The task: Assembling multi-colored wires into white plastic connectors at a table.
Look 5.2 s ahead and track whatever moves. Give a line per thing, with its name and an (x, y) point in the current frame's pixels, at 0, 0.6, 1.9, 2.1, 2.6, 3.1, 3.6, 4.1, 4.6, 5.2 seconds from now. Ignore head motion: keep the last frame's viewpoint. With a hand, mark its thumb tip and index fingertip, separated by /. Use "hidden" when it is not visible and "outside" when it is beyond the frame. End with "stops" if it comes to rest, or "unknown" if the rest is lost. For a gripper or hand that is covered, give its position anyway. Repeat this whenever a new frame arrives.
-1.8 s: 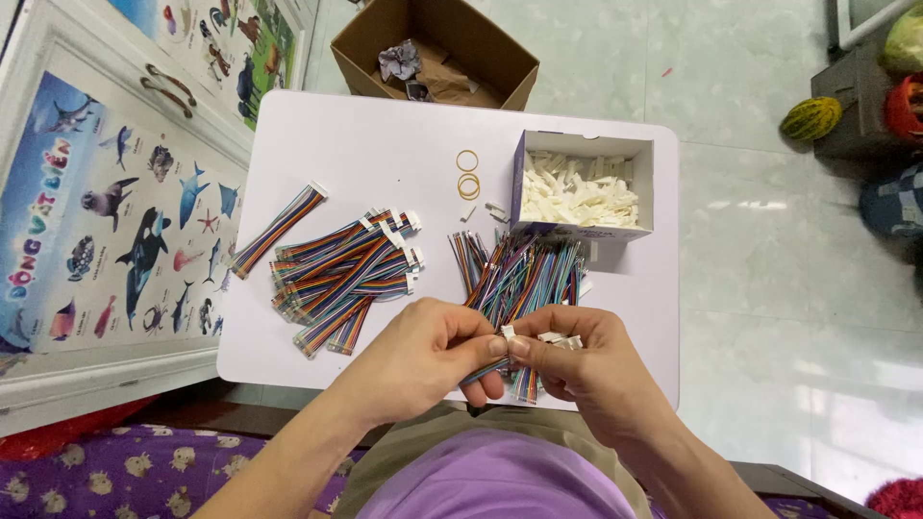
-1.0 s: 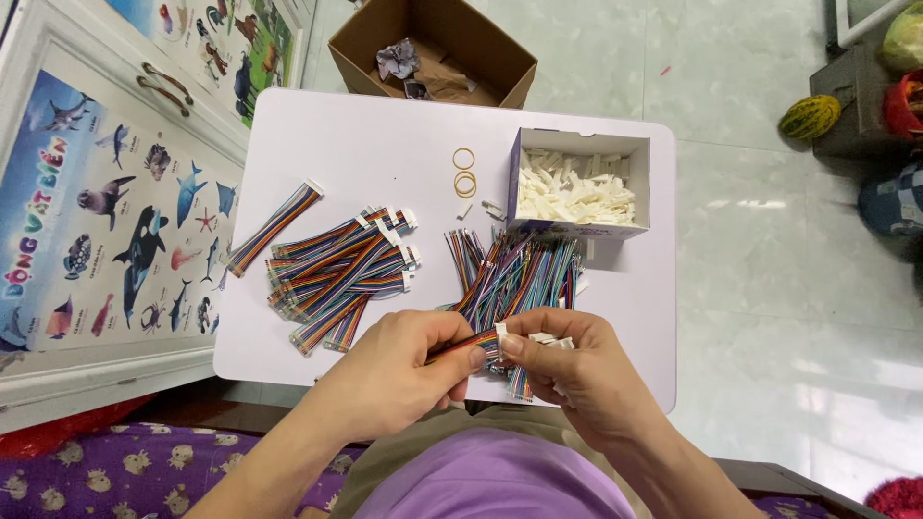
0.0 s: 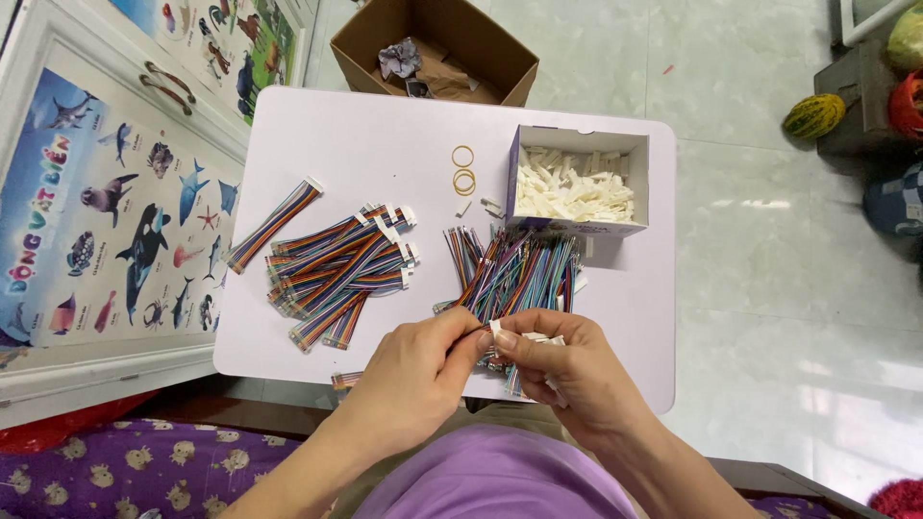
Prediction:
multi-colored ribbon cable: (421, 356) (402, 349) hidden hidden hidden hidden hidden hidden hidden hidden
multi-colored ribbon cable: hidden hidden (497, 336) (505, 313) (512, 310) (495, 324) (493, 382) (491, 396) (471, 364) (463, 399)
handful of white plastic connectors: (545, 342) (556, 374) (565, 433) (565, 420) (560, 380) (546, 391) (553, 377) (559, 363) (566, 348) (559, 386)
left hand: (484, 338)/(472, 347) (483, 357)/(481, 332) (485, 351)/(517, 351) (502, 344)/(501, 342) (506, 349)/(525, 360) (496, 304)/(515, 308) (518, 316)/(539, 320) (530, 332)/(549, 349) (504, 316)/(521, 326) (505, 359)/(518, 369)
right hand: (505, 339)/(501, 337) (511, 324)/(504, 326) (521, 391)/(531, 415) (535, 362)/(536, 397) (508, 388)/(503, 394) (500, 409)/(498, 419) (573, 297)/(536, 308) (538, 309)/(521, 325) (562, 286)/(516, 275) (524, 328)/(514, 321)

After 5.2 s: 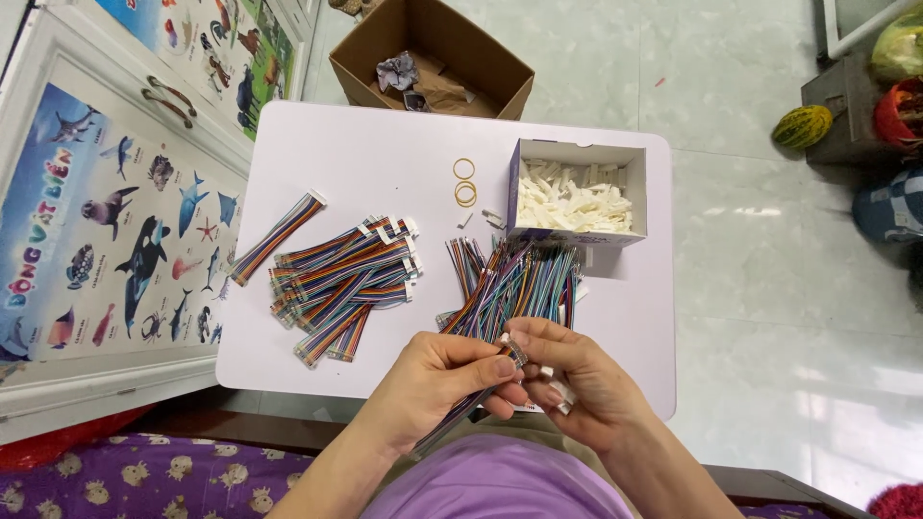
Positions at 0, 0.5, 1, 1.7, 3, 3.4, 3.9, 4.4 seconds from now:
multi-colored ribbon cable: (464, 407) (454, 412) (450, 414) (433, 412) (434, 405) stops
handful of white plastic connectors: (560, 392) (570, 388) (577, 387) (589, 396) (589, 404) (579, 378) stops
white plastic connector: (506, 340) (512, 357) (509, 360) (523, 365) (521, 373) (518, 368) (517, 367) (513, 362)
left hand: (506, 366)/(519, 375) (506, 369)/(522, 379) (512, 385)/(526, 394) (500, 380)/(506, 402) (503, 386)/(504, 396) (505, 378)/(504, 391) (506, 377)/(501, 394) (500, 368)/(503, 381)
right hand: (524, 335)/(514, 328) (527, 358)/(512, 352) (526, 363)/(506, 355) (540, 365)/(524, 359) (537, 367)/(521, 363) (523, 372)/(518, 367) (526, 367)/(514, 361) (524, 364)/(515, 357)

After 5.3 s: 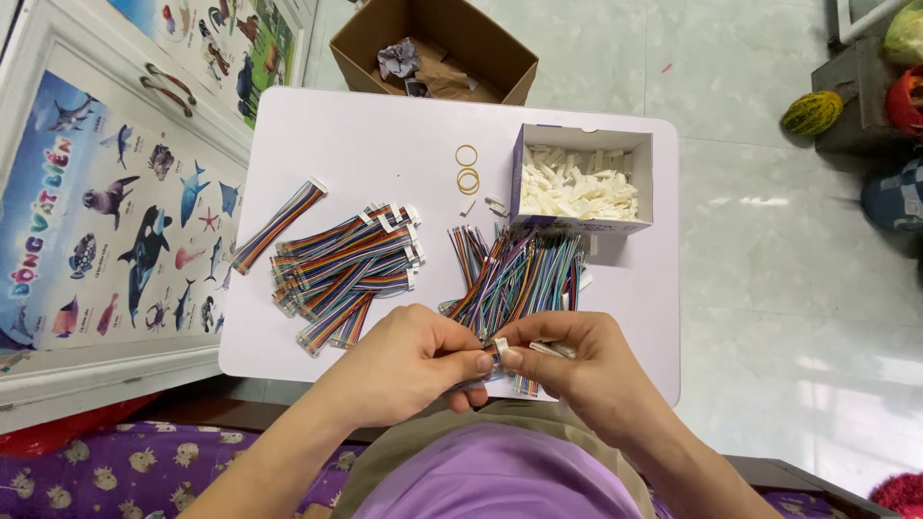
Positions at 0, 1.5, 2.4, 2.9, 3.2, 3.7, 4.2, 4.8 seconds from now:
multi-colored ribbon cable: (425, 382) (419, 358) (427, 356) (361, 273) (378, 269) stops
multi-colored ribbon cable: hidden hidden hidden hidden hidden (540, 308) (502, 296) (509, 385)
handful of white plastic connectors: (552, 350) (573, 383) (567, 385) (632, 348) (618, 358) (602, 413) (604, 398) (607, 376)
white plastic connector: (502, 352) (511, 332) (509, 328) hidden hidden hidden hidden hidden
left hand: (494, 357)/(493, 380) (488, 371)/(479, 367) (496, 359)/(492, 356) (387, 266)/(385, 262) (517, 363)/(525, 312) (526, 340)/(525, 336) (522, 326)/(534, 331) (543, 337)/(557, 343)
right hand: (508, 355)/(501, 348) (526, 331)/(510, 326) (524, 326)/(513, 323) (620, 281)/(595, 271) (605, 289)/(578, 300) (562, 353)/(559, 369) (533, 371)/(528, 390) (572, 293)/(547, 326)

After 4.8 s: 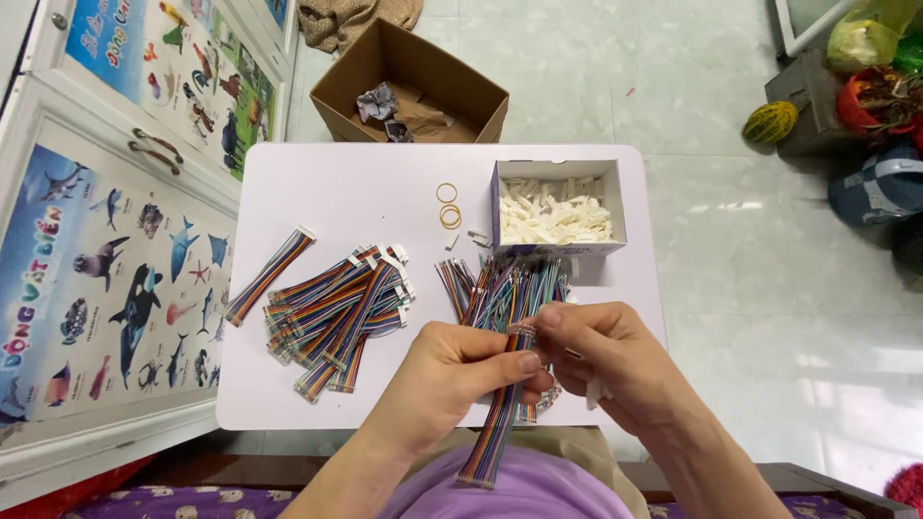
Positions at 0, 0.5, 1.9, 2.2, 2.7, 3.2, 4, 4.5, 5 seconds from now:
multi-colored ribbon cable: (500, 407) (498, 413) (459, 401) (435, 415) (425, 415) (425, 415) (428, 414) (428, 409) (428, 398)
handful of white plastic connectors: (594, 389) (581, 385) (571, 410) (582, 411) (587, 410) (573, 380) (567, 369) (564, 368) (559, 369)
left hand: (528, 357)/(543, 361) (531, 355)/(546, 363) (500, 366)/(511, 376) (494, 381)/(500, 398) (491, 378)/(492, 398) (495, 388)/(493, 400) (495, 390)/(496, 397) (491, 375)/(494, 397) (494, 371)/(488, 395)
right hand: (554, 311)/(534, 344) (533, 322)/(521, 339) (524, 363)/(505, 360) (530, 363)/(515, 359) (528, 368)/(512, 363) (521, 374)/(508, 368) (517, 374)/(512, 369) (512, 370)/(507, 368) (514, 359)/(508, 357)

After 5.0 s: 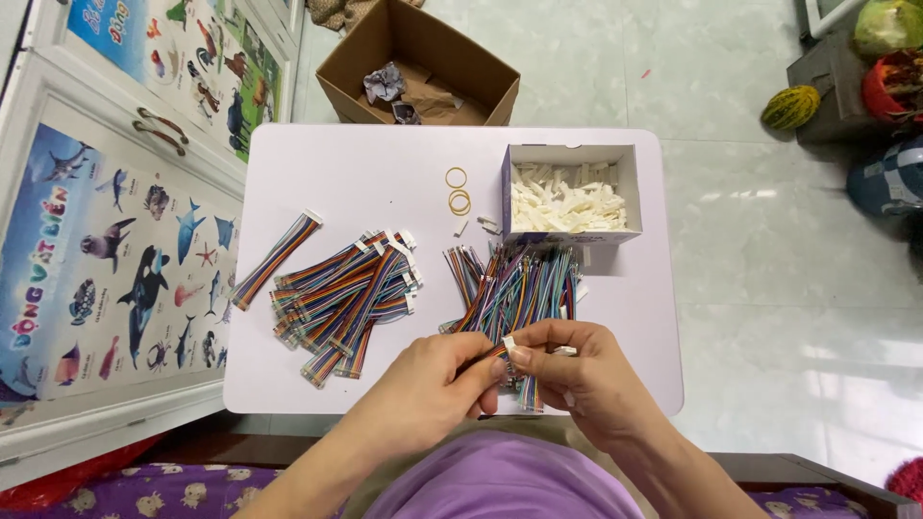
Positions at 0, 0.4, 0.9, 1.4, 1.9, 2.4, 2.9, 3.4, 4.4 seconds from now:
multi-colored ribbon cable: hidden hidden hidden hidden (524, 317) (515, 314) (494, 342) (502, 399) (484, 402)
handful of white plastic connectors: (565, 363) (559, 374) (551, 377) (614, 357) (581, 401) (580, 430) (591, 407) (604, 381) (603, 394)
left hand: (499, 364)/(493, 388) (495, 364)/(486, 391) (487, 359)/(480, 377) (519, 383)/(517, 339) (536, 373)/(522, 361) (518, 364)/(537, 369) (488, 282)/(510, 284) (532, 352)/(546, 359) (525, 356)/(536, 368)
right hand: (520, 352)/(513, 350) (512, 353)/(508, 351) (502, 359)/(496, 356) (596, 284)/(574, 304) (541, 338)/(540, 378) (523, 387)/(546, 417) (512, 432)/(529, 455) (554, 298)/(539, 327) (564, 298)/(528, 343)

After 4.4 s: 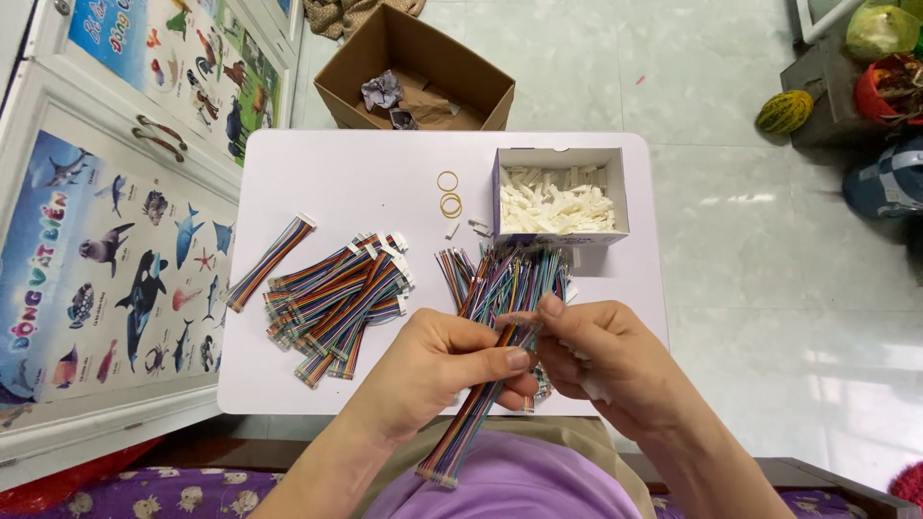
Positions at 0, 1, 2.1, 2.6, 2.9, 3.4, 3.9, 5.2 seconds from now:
multi-colored ribbon cable: (477, 401) (475, 403) (459, 402) (457, 397) (452, 406) (427, 419) stops
handful of white plastic connectors: (594, 392) (577, 387) (578, 397) (572, 403) (581, 402) (592, 405) (593, 404) (568, 365)
white plastic connector: hidden hidden (500, 347) (512, 349) (519, 351) (520, 369) stops
left hand: (517, 355)/(529, 367) (517, 343)/(530, 360) (503, 367)/(516, 373) (498, 360)/(510, 376) (499, 367)/(511, 383) (494, 390)/(495, 410) (493, 385)/(491, 404) (499, 387)/(492, 401)
right hand: (556, 297)/(521, 342) (540, 300)/(507, 331) (532, 364)/(505, 346) (521, 362)/(500, 346) (530, 348)/(511, 348) (539, 367)/(520, 366) (533, 372)/(511, 361) (524, 371)/(512, 365)

